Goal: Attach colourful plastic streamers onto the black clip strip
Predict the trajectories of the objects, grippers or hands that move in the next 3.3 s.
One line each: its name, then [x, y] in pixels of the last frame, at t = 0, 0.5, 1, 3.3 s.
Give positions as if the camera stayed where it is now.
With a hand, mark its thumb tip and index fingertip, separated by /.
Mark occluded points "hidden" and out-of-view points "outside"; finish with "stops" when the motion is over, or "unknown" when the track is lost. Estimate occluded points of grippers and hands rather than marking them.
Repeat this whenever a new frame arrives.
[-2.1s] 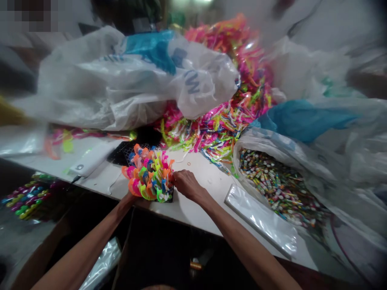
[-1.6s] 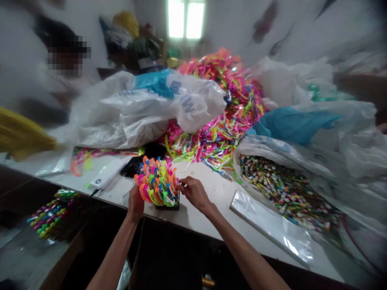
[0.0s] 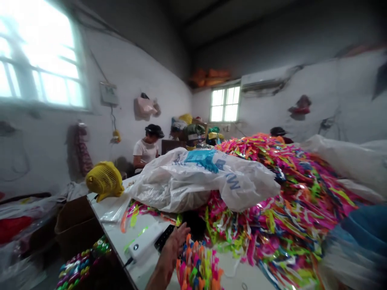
left hand: [179, 226]/[190, 224] [183, 236]/[188, 231] outside unknown

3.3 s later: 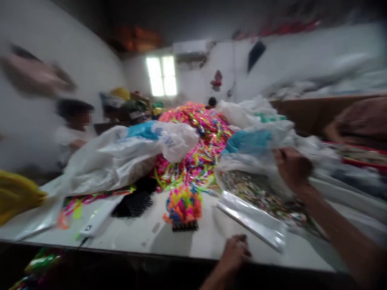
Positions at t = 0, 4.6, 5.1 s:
clear plastic packaging bag: hidden [171, 178] [181, 187]
left hand: [249, 240]/[247, 238] [169, 192]/[168, 196] unknown

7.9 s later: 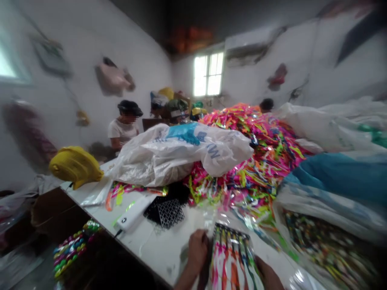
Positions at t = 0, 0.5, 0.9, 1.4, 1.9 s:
bundle of colourful plastic sticks in black holder: [233, 259] [235, 284] [235, 284] outside outside
clear plastic packaging bag: [233, 246] [233, 266] [233, 265] outside outside
left hand: [206, 238]/[211, 239] [216, 249]/[222, 252] [209, 247]/[212, 246] outside outside

